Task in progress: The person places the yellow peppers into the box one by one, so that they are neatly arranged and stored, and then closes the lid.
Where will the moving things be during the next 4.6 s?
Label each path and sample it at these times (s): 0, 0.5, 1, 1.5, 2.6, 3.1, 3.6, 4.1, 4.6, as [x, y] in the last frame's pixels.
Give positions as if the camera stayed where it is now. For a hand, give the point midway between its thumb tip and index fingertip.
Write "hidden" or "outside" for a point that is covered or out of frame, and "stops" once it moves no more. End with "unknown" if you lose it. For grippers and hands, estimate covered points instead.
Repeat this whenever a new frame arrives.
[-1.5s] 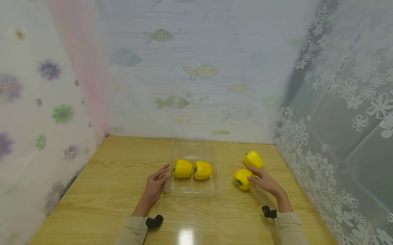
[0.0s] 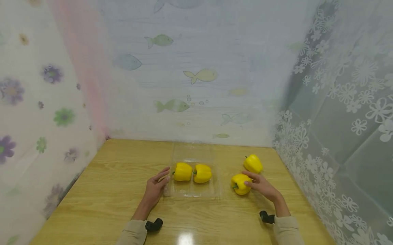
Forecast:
yellow bell pepper: [241, 184] [241, 186] [240, 187] [240, 188] [239, 182] [236, 179] [229, 177] [223, 177] [215, 181]
right hand: [242, 177] [241, 180] [240, 182] [239, 183] [240, 179] [237, 176] [229, 174] [223, 175] [216, 178]

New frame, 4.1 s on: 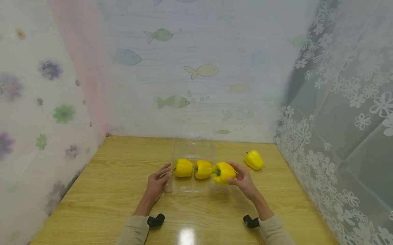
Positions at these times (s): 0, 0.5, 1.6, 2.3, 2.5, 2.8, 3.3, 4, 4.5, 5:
yellow bell pepper: [224, 173] [217, 177] [207, 178] [201, 179] [198, 179] [195, 179] [190, 179] [185, 179] stops
right hand: [225, 171] [217, 174] [206, 174] [200, 175] [197, 175] [194, 174] [189, 173] [185, 176] stops

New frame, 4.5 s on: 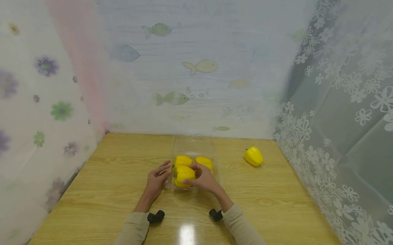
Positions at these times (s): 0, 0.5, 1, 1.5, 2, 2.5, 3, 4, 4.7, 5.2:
right hand: [184, 174] [183, 175] [183, 175] [184, 174] [184, 174] [184, 174] [184, 175] [195, 162] [230, 144] [251, 151]

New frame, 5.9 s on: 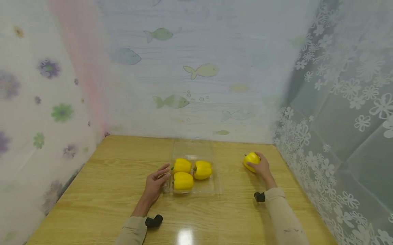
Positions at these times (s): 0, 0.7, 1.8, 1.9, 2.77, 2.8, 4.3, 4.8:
yellow bell pepper: [252, 162] [252, 164] [252, 167] [250, 167] [239, 163] [238, 163] [218, 172] [209, 175]
right hand: [250, 158] [250, 160] [252, 164] [251, 163] [238, 159] [238, 158] [217, 170] [208, 173]

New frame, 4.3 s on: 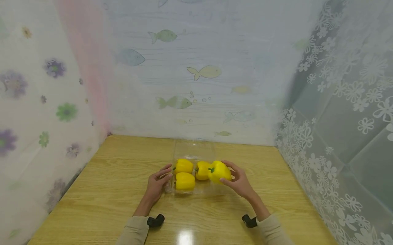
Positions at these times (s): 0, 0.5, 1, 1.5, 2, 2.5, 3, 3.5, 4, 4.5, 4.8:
yellow bell pepper: [220, 172] [211, 175] [209, 178] [208, 180] [207, 181] [206, 181] stops
right hand: [219, 170] [210, 173] [207, 174] [204, 175] [202, 176] [202, 176] [202, 177] [205, 176] [205, 177] stops

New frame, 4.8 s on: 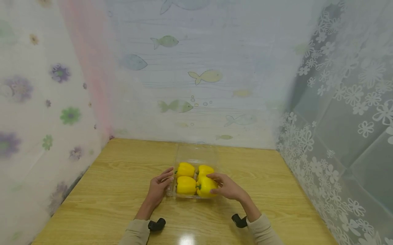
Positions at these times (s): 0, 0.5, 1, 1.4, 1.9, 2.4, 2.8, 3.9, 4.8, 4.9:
right hand: [206, 183] [205, 184] [206, 184] [207, 181] [216, 168] [222, 165] [222, 165] [217, 159] stops

